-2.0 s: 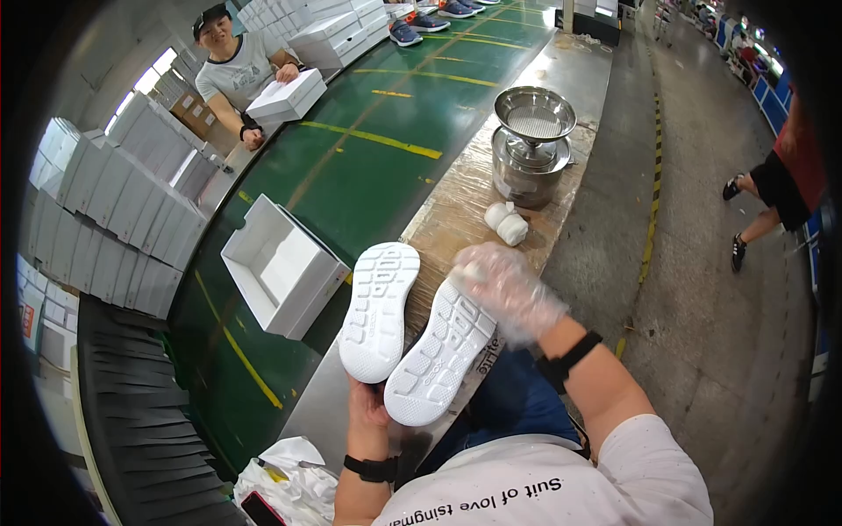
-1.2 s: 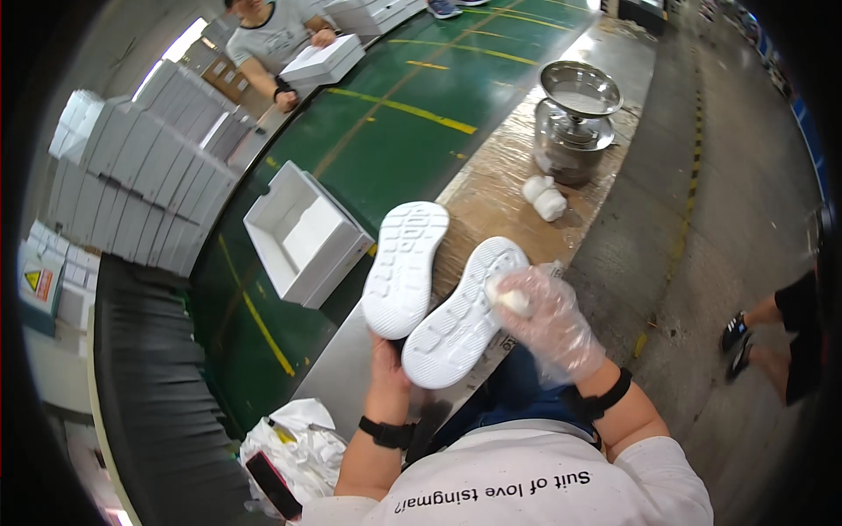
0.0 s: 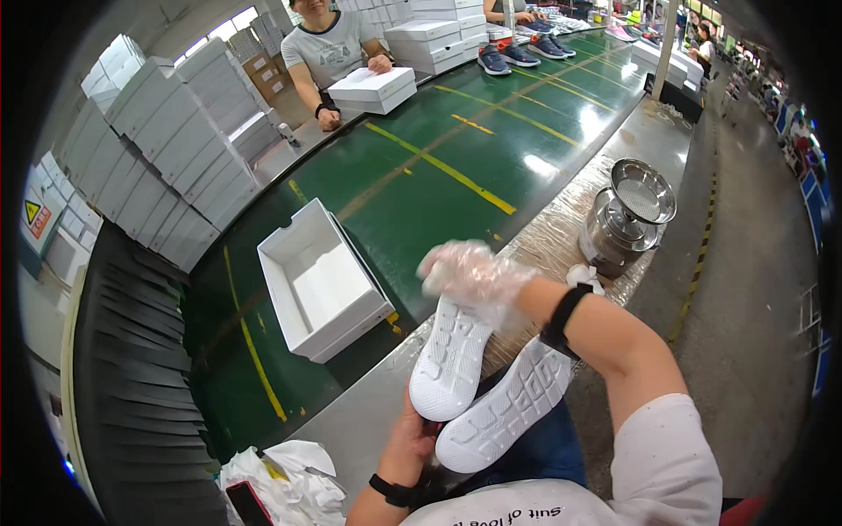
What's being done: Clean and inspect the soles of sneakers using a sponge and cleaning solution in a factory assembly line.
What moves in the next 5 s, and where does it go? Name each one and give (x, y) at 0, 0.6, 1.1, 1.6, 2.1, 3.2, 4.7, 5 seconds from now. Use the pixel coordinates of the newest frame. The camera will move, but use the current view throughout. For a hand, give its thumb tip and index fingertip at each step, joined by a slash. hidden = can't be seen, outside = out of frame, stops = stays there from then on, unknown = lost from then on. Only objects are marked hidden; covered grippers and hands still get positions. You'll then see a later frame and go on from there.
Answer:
pair of navy and orange sneakers: (476, 379) (476, 382) (445, 337) (399, 328) (450, 373) (281, 272) (205, 282) (205, 282)
white cleaning wad: (433, 270) (438, 291) (532, 368) (542, 332) (457, 340) (550, 336) (519, 347) (533, 337)
open white shoebox: (322, 281) (322, 281) (322, 281) (322, 281) (322, 281) (322, 281) (234, 286) (232, 291)
left hand: (408, 379)/(440, 379) (415, 374)/(442, 375) (374, 335)/(418, 331) (319, 336)/(360, 317) (404, 373)/(434, 367) (262, 315)/(236, 302) (298, 292)/(304, 294) (398, 331)/(389, 324)
right hand: (446, 305)/(435, 293) (446, 310)/(436, 300) (543, 391)/(532, 365) (537, 337)/(542, 303) (458, 352)/(455, 332) (547, 338)/(551, 317) (519, 352)/(523, 330) (529, 336)/(535, 317)

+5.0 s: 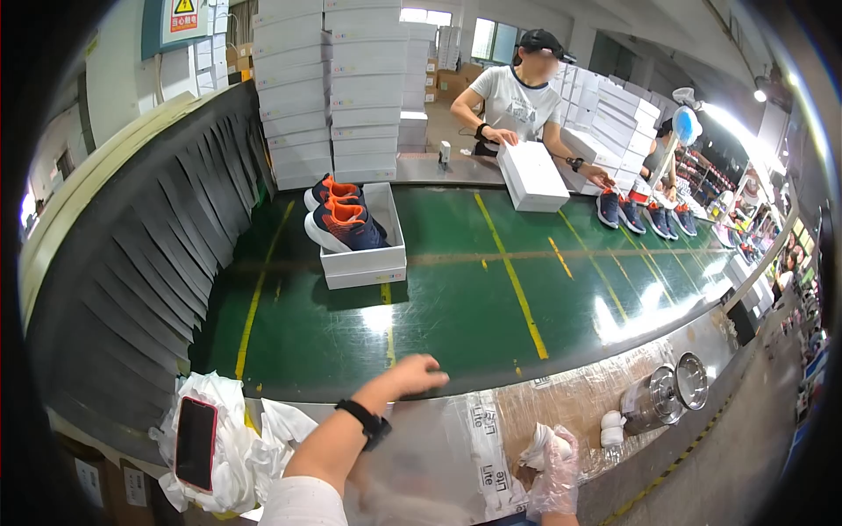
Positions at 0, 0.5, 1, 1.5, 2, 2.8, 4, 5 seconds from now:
white cleaning wad: (546, 446) (533, 448) stops
left hand: (445, 380)/(435, 369) (474, 505)/(486, 469) (469, 514)/(485, 476) (466, 516)/(485, 473) (462, 519)/(484, 475) (464, 519)/(485, 478) stops
right hand: (545, 443)/(556, 431) (537, 445)/(544, 434) (530, 445)/(537, 433) (529, 444)/(534, 432) (525, 447)/(533, 433) (529, 448)/(537, 435) stops

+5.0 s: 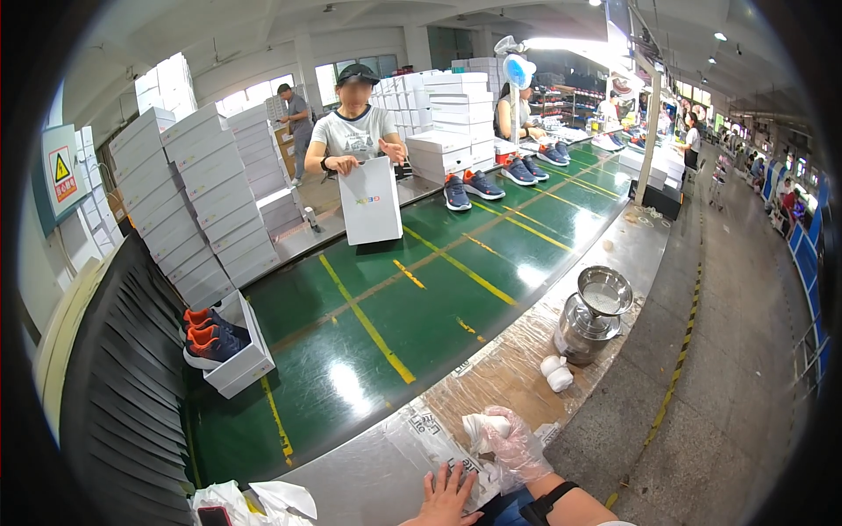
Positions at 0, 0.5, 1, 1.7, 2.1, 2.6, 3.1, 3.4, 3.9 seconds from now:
white cleaning wad: (484, 430) (486, 429) (487, 428) (489, 426) (491, 425) (494, 422) (495, 421) stops
right hand: (486, 430)/(490, 415) (488, 429)/(492, 415) (490, 428)/(494, 415) (492, 427)/(497, 411) (493, 426)/(498, 410) (496, 423)/(499, 408) (498, 422)/(503, 406) stops

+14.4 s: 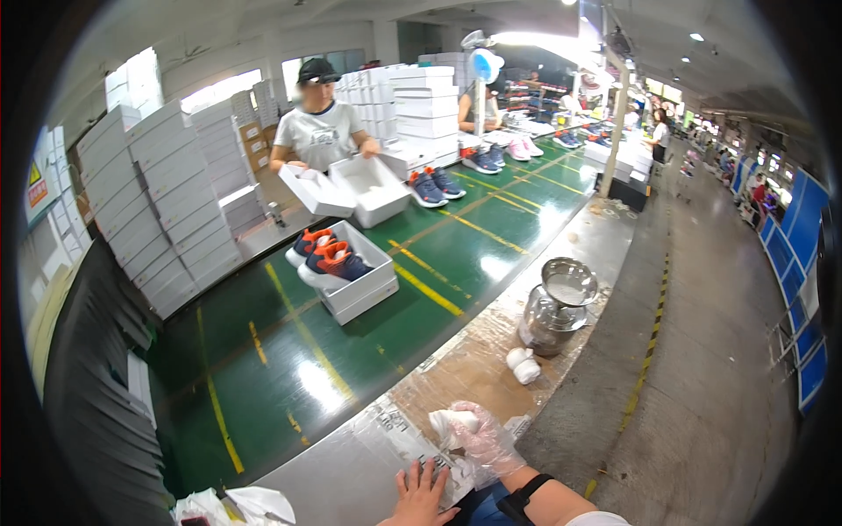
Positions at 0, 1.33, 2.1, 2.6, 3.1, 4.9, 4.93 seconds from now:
pair of navy and orange sneakers: (329, 256) (332, 265) (406, 386) (410, 445) hidden (414, 449) (414, 449)
white cleaning wad: (451, 425) (479, 394) (505, 395) (461, 395) (448, 377) (381, 368) (387, 365)
left hand: (455, 511)/(442, 467) (320, 265)/(310, 261) (358, 375)/(384, 365) (355, 445)/(378, 434) unknown
right hand: (453, 427)/(456, 411) (489, 386)/(487, 381) (513, 393)/(517, 382) (455, 411)/(451, 397) (445, 397)/(440, 384) (375, 378)/(374, 369) (381, 376)/(381, 367)

